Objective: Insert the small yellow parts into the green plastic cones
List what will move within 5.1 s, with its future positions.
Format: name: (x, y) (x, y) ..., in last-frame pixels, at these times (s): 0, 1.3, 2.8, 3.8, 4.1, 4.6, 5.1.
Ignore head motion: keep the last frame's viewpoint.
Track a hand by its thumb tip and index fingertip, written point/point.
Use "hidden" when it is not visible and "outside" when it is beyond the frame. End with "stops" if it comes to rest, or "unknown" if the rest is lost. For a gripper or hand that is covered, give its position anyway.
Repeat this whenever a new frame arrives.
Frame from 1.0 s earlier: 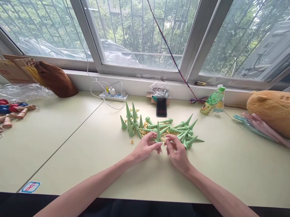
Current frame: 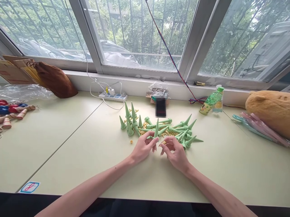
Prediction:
green plastic cone: (156, 131) (160, 136) (162, 145) (162, 148) (162, 146) (160, 149) (162, 142)
left hand: (159, 139)/(158, 137) (162, 144)/(162, 141) (163, 151)/(163, 146) (159, 146)/(163, 140) (160, 140)/(161, 136) (162, 147)/(162, 141) (161, 147)/(161, 137)
right hand: (162, 145)/(164, 143) (167, 142)/(168, 143) (168, 140)/(172, 149) (168, 140)/(171, 149) (170, 139)/(170, 147) (167, 141)/(169, 150) (169, 140)/(170, 150)

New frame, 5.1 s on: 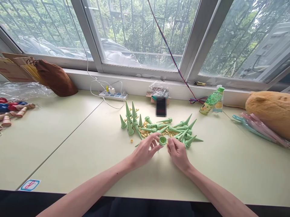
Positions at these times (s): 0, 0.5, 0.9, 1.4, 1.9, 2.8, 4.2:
green plastic cone: (162, 141) (160, 144) (161, 142) (163, 147) (163, 149) (162, 148) (162, 142)
left hand: (161, 146)/(161, 136) (158, 140)/(157, 152) (164, 152)/(159, 152) (159, 146)/(165, 138) (163, 144)/(162, 139) (161, 150)/(164, 142) (163, 149)/(163, 150)

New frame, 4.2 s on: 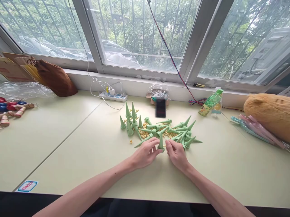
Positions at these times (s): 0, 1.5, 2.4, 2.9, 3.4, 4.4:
green plastic cone: (161, 143) (162, 151) (159, 144) (160, 141) (163, 146) (161, 150)
left hand: (162, 150)/(162, 151) (162, 150)/(164, 141) (158, 138)/(160, 153) (161, 145)/(161, 151) (159, 149)/(168, 143) (163, 150)/(162, 141)

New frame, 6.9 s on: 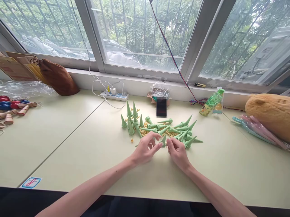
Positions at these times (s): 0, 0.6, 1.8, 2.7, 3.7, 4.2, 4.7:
green plastic cone: (164, 142) (162, 143) (163, 146) (163, 141) (164, 147) (162, 145) (161, 147)
left hand: (163, 144)/(162, 139) (162, 139)/(158, 139) (163, 151)/(164, 145) (158, 137)/(157, 149) (161, 149)/(167, 143) (163, 143)/(158, 151) (165, 151)/(159, 150)

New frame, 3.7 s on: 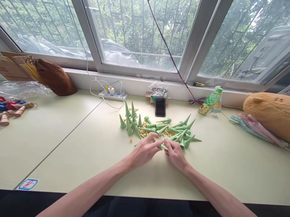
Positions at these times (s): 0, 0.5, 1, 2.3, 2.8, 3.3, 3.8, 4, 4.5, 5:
green plastic cone: (163, 146) (160, 145) (160, 147) (161, 139) (163, 145) (162, 143) (160, 145) stops
small yellow plastic pin: (165, 143) (164, 143) (164, 145) (164, 144) (164, 145) (164, 147) (164, 148) (163, 150) stops
left hand: (160, 148)/(165, 142) (162, 142)/(157, 151) (164, 151)/(158, 150) (163, 146)/(159, 150) (161, 149)/(165, 146) (161, 147)/(164, 147) (164, 147)/(158, 154) (163, 148)/(156, 154) (165, 150)/(160, 155) (165, 147)/(162, 154)

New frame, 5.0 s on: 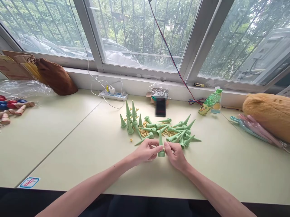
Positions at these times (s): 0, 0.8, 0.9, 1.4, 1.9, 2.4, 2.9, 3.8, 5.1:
green plastic cone: (161, 145) (161, 144) (161, 144) (161, 143) (161, 143) (158, 137) (156, 138) stops
small yellow plastic pin: (164, 149) (162, 150) (162, 151) (162, 151) (161, 151) (160, 142) stops
left hand: (165, 146)/(162, 153) (162, 146)/(165, 152) (162, 147)/(164, 154) (163, 147)/(163, 155) (162, 147)/(162, 155) (160, 141)/(158, 146) (156, 141)/(154, 145) (141, 129)/(139, 134) (139, 129)/(143, 130)
right hand: (165, 143)/(170, 154) (159, 150)/(168, 156) (159, 150)/(168, 156) (159, 150)/(167, 156) (159, 150)/(167, 156) (159, 146)/(163, 149) (160, 144)/(160, 145) (161, 145)/(159, 145) (160, 144)/(158, 143)

